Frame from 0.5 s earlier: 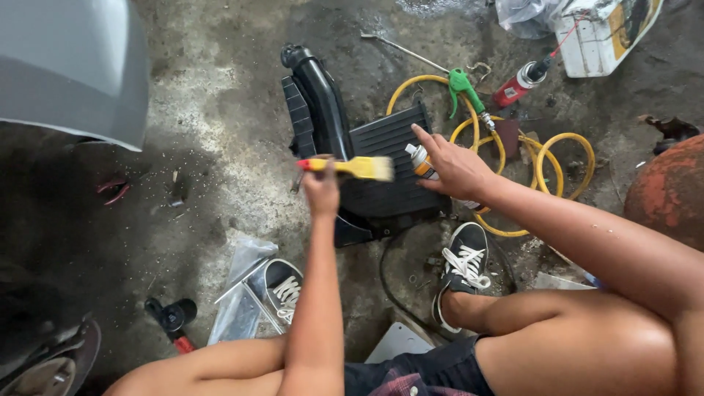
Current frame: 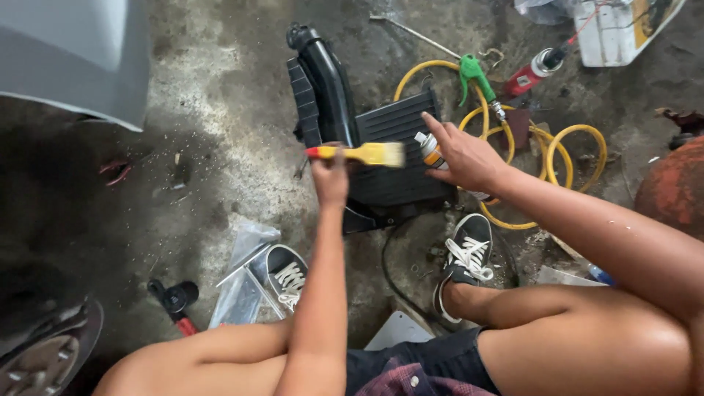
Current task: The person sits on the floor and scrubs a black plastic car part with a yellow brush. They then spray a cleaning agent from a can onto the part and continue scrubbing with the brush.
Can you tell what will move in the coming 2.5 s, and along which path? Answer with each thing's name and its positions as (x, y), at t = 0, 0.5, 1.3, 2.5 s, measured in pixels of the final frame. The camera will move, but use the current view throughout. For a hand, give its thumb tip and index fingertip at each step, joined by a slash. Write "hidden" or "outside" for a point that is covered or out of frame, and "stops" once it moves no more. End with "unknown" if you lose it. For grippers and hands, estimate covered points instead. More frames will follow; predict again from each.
yellow brush with red tip: (361, 154) (366, 154) (322, 136) (338, 142)
orange and white spray can: (438, 154) (434, 157) (437, 157) (419, 151)
left hand: (343, 149)/(339, 145) (354, 149)/(350, 144) (309, 135)/(302, 134) (332, 131)/(327, 136)
right hand: (430, 175)/(427, 114) (431, 176)/(423, 120) (431, 178)/(428, 121) (418, 171)/(408, 115)

